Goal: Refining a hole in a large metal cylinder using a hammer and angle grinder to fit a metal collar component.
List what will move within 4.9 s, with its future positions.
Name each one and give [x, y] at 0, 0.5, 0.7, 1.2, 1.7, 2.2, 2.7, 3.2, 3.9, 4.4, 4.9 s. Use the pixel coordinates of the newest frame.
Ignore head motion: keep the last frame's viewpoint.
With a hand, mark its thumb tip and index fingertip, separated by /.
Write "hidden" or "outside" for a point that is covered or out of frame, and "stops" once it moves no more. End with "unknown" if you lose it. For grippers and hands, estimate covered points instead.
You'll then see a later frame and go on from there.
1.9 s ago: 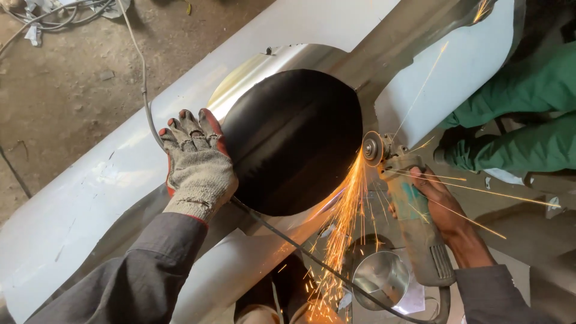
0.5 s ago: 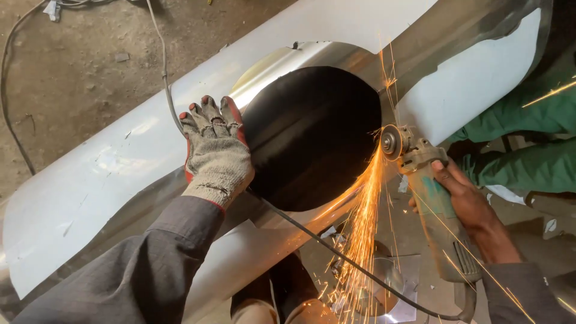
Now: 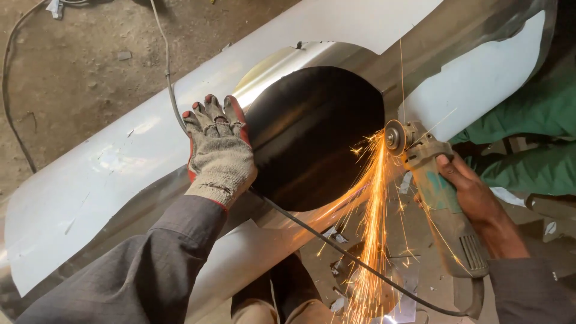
angle grinder: [441, 202] [435, 212] [418, 245] [385, 263] [387, 264] [391, 260] [387, 260] [385, 257] [399, 250] [404, 247] [412, 241]
left hand: [238, 135]/[227, 104] [232, 135]/[229, 102] [233, 135]/[228, 104] [238, 134]/[228, 105] [241, 137]/[231, 103] [246, 147]/[236, 102] [242, 136]/[232, 102] stops
right hand: [443, 157]/[426, 150] [444, 172]/[418, 179] [434, 208]/[399, 212] [403, 229]/[366, 238] [406, 227]/[369, 234] [408, 224]/[372, 232] [408, 224]/[367, 233] [405, 225]/[369, 229] [418, 216]/[381, 224] [422, 212]/[388, 213] [428, 205]/[394, 217]

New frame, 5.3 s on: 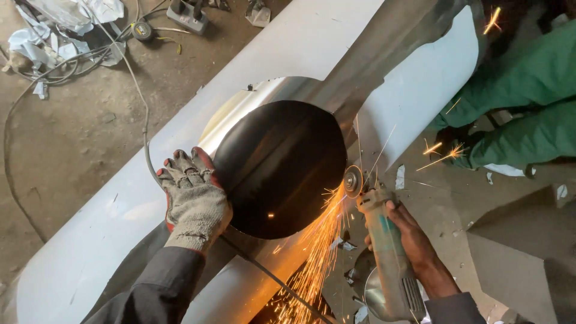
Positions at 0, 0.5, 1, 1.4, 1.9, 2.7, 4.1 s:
angle grinder: [386, 241] [391, 228] [400, 219] [395, 211] [374, 260] [372, 257] [390, 228]
left hand: [210, 182]/[196, 154] [217, 185]/[191, 154] [193, 188]/[188, 157] [188, 189]/[187, 159] [203, 184]/[193, 158] [205, 184]/[194, 158] [207, 181]/[194, 157]
right hand: [389, 204]/[372, 209] [387, 191]/[381, 184] [398, 190]/[388, 183] [398, 180]/[402, 185] [384, 229]/[356, 248] [381, 224]/[355, 237] [391, 192]/[377, 192]

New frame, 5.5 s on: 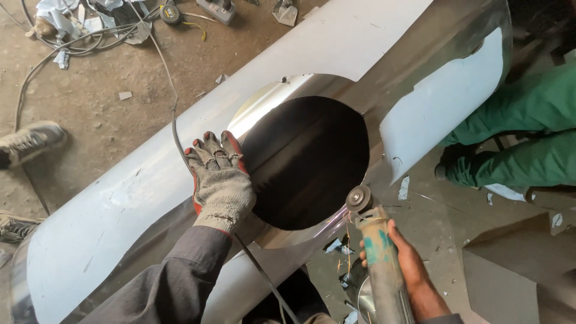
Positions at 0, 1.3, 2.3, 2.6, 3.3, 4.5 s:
angle grinder: [380, 257] [349, 262] [338, 242] [341, 238] [356, 224] [342, 238]
left hand: [234, 167]/[226, 138] [288, 211]/[255, 151] [282, 222]/[262, 158] [289, 219]/[263, 157] [280, 226]/[259, 158] [287, 226]/[264, 159]
right hand: [392, 221]/[361, 231] [374, 237]/[352, 233] [374, 227]/[378, 252] [379, 219]/[386, 246] [385, 203]/[401, 228] [376, 220]/[388, 244]

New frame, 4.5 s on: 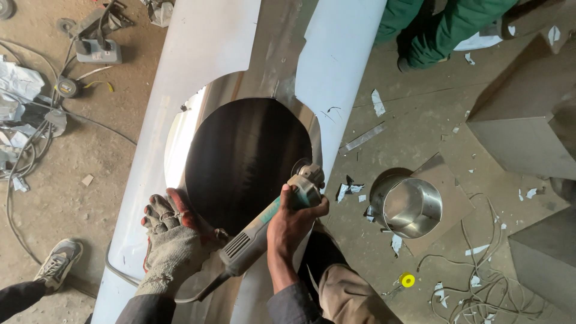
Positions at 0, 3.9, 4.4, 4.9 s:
round steel collar: [412, 208] [427, 206] [409, 281] [264, 158]
left hand: [226, 233]/[169, 191] [413, 287]/[402, 262] outside/[381, 292] [219, 227]/[181, 217]
right hand: [288, 187]/[322, 196] [454, 228]/[461, 231] outside [349, 166]/[366, 129]

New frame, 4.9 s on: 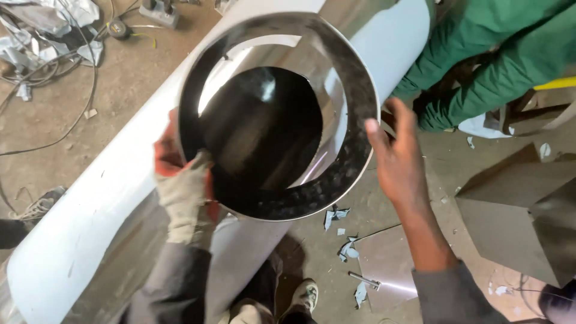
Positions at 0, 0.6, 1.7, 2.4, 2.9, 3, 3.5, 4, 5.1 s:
round steel collar: [277, 117] [265, 124] [269, 107] [266, 111] [270, 105] [270, 101] stops
left hand: [209, 151]/[177, 121] [216, 128]/[193, 89] [213, 107]/[195, 73] [207, 82]/[208, 69] [209, 88]/[206, 74] [209, 87]/[204, 72] [209, 88]/[199, 71] [212, 85]/[206, 71] [210, 86]/[211, 75]
right hand: [368, 124]/[393, 101] [335, 104]/[341, 104] [331, 70]/[326, 65] [326, 73]/[321, 69] [331, 65]/[323, 66] [346, 62]/[330, 67] [379, 92]/[365, 99] [355, 114]/[353, 123] [347, 104]/[335, 130]

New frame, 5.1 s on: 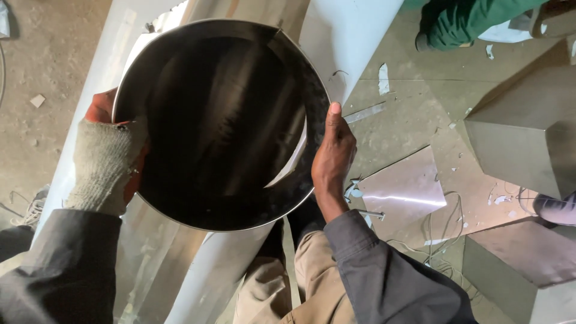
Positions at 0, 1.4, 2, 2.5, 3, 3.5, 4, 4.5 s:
round steel collar: [222, 124] [221, 130] [220, 128] [217, 146] [183, 85] [209, 130] [214, 128] [217, 125]
left hand: [139, 119]/[135, 100] [118, 128]/[126, 108] [120, 104]/[123, 106] unknown
right hand: [334, 108]/[323, 133] [311, 113]/[316, 113] [311, 105]/[315, 113] [295, 120]/[307, 124] [302, 145]/[312, 126] [306, 97]/[307, 121] [303, 86]/[310, 94] [306, 87]/[311, 93]

